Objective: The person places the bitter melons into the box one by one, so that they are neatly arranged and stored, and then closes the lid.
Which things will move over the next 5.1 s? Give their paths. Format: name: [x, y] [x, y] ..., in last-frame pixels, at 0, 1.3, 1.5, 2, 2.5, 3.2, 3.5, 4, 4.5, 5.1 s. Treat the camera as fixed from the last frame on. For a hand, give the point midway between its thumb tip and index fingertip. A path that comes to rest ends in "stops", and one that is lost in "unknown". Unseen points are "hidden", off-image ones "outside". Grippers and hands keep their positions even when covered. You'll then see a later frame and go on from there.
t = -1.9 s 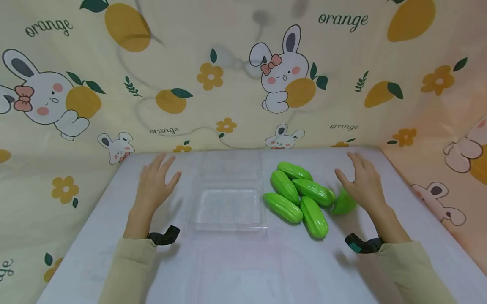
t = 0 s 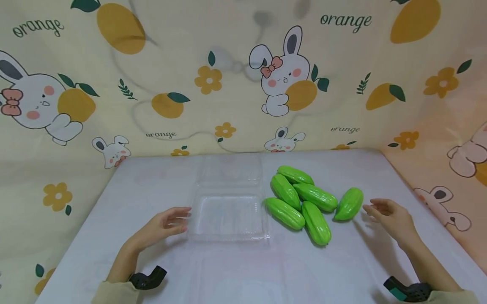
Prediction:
green bitter melon: [349, 204] [348, 205] [349, 204] [348, 202] [348, 197] [338, 194] [331, 193] [316, 196] [304, 198] [292, 200]
right hand: [372, 203] [359, 203] [360, 203] [360, 201] [360, 197] [348, 193] [341, 193] [327, 193] [316, 195] [304, 196]

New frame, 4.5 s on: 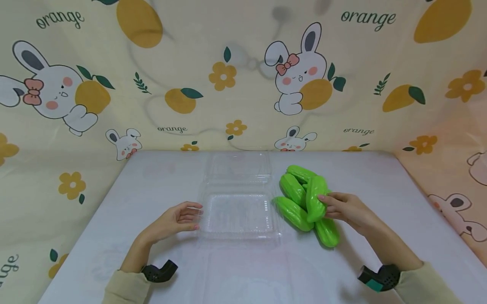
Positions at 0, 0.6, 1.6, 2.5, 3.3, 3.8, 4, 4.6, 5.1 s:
green bitter melon: [316, 199] [303, 200] [280, 200] [256, 201] [237, 204] [226, 206] [223, 207] [217, 209] [215, 210]
right hand: [327, 197] [315, 197] [290, 196] [265, 198] [245, 202] [235, 204] [230, 205] [223, 209] [221, 210]

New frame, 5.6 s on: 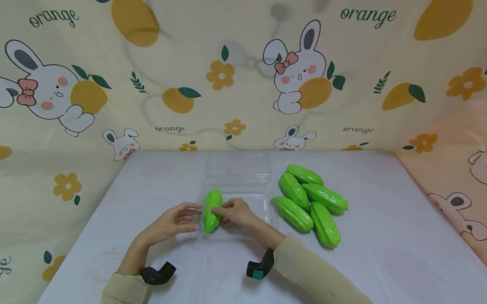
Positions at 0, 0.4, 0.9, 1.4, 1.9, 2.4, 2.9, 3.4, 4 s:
right hand: [220, 211] [224, 210] [230, 212] [238, 216] [251, 221] [262, 220] [276, 215] [288, 218] [308, 214]

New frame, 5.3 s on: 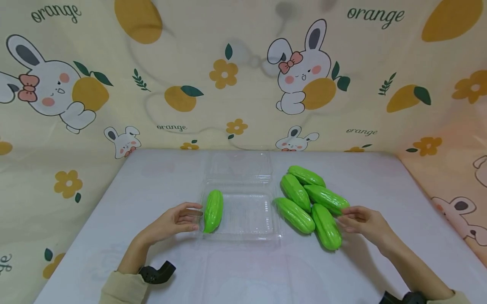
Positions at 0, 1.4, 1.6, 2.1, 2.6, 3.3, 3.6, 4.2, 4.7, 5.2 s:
green bitter melon: [326, 227] [326, 227] [326, 227] [326, 226] [326, 222] [319, 216] [313, 213] [302, 212] [292, 210] [283, 209]
right hand: [345, 216] [336, 225] [335, 225] [336, 224] [338, 221] [330, 214] [324, 213] [312, 211] [302, 209] [294, 208]

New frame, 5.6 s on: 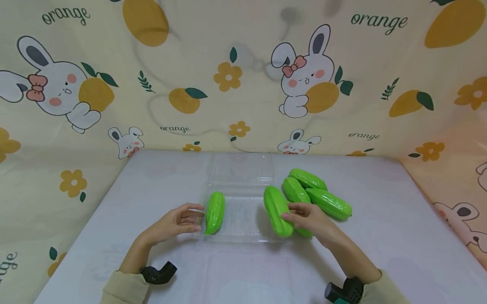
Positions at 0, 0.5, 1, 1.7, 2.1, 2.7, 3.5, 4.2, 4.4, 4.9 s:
green bitter melon: [279, 211] [269, 211] [261, 210] [246, 208] [240, 208] [236, 209] [236, 213] stops
right hand: [288, 212] [277, 211] [270, 210] [255, 208] [249, 209] [244, 208] [244, 214] [245, 213] [246, 212] [248, 216]

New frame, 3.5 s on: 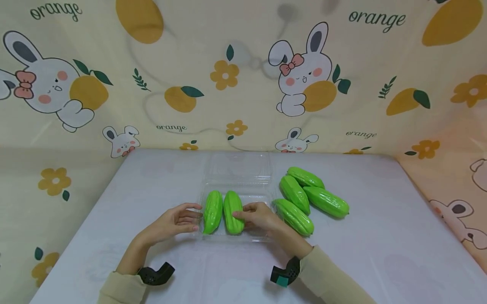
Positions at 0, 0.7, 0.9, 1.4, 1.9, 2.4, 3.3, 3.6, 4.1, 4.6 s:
right hand: [241, 213] [243, 212] [244, 211] [246, 215] [255, 221] [268, 221] [297, 218] [307, 216] [313, 214] [309, 220]

